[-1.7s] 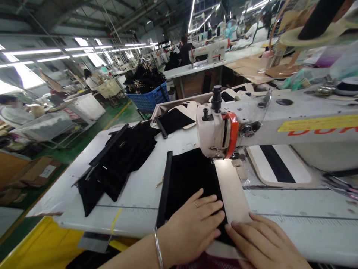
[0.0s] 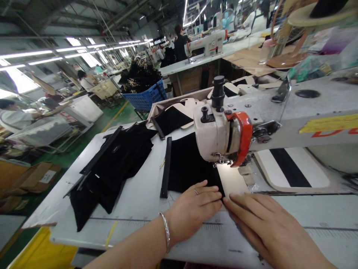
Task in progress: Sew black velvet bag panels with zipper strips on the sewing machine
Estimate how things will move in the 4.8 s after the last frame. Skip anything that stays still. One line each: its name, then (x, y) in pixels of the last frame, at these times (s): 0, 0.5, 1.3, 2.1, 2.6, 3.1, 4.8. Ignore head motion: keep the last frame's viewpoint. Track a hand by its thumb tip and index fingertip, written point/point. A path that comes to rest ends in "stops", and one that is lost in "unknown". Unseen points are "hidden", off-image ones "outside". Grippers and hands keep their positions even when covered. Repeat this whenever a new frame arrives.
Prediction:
black velvet panel with zipper strip: (187, 163) (186, 151) (185, 139) (184, 139) (196, 102) hidden hidden
beige bag panel: (233, 179) (227, 171) (224, 165) (206, 168) (216, 99) hidden hidden
beige bag panel with black stripe: (290, 168) (290, 168) (290, 168) (290, 168) (290, 168) (290, 168) (234, 226)
left hand: (214, 210)/(225, 207) (208, 187)/(219, 185) (205, 167)/(214, 169) (187, 165)/(196, 150) (204, 108)/(210, 106) unknown
right hand: (240, 221)/(225, 203) (230, 198)/(220, 184) (225, 182)/(219, 168) unknown

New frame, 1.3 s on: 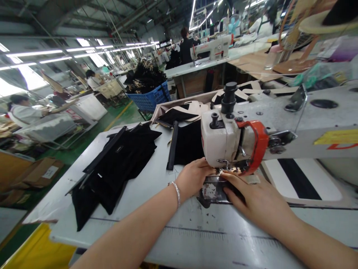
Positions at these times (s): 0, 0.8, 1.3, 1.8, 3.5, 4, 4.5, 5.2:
black velvet panel with zipper strip: (189, 142) (188, 141) (201, 105) hidden hidden hidden hidden hidden
beige bag panel: (228, 170) (209, 172) (222, 102) hidden hidden hidden hidden hidden
beige bag panel with black stripe: (299, 179) (299, 179) (299, 179) (299, 179) (237, 234) (235, 229) (227, 209) (231, 223)
black velvet panel with zipper strip: hidden hidden hidden hidden hidden hidden (113, 165) (99, 263)
left hand: (208, 172)/(217, 173) (190, 168)/(199, 153) (209, 111)/(215, 109) unknown

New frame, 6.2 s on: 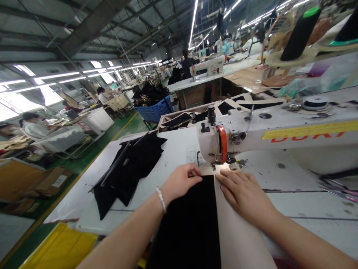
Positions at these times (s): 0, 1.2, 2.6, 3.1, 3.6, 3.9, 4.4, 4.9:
beige bag panel with black stripe: (235, 224) (242, 226) (240, 212) (236, 198) (234, 195) (231, 187) (228, 176) (224, 170)
black velvet panel with zipper strip: (189, 224) (202, 221) (199, 207) (196, 189) (195, 184) (195, 174) (193, 160) (189, 151)
left hand: (198, 177)/(198, 176) (214, 181)/(217, 177) (225, 222)/(230, 200) (224, 241)/(231, 230) (221, 235)/(228, 232) (219, 219)/(225, 214) (215, 196)/(221, 191) (212, 178)/(217, 177)

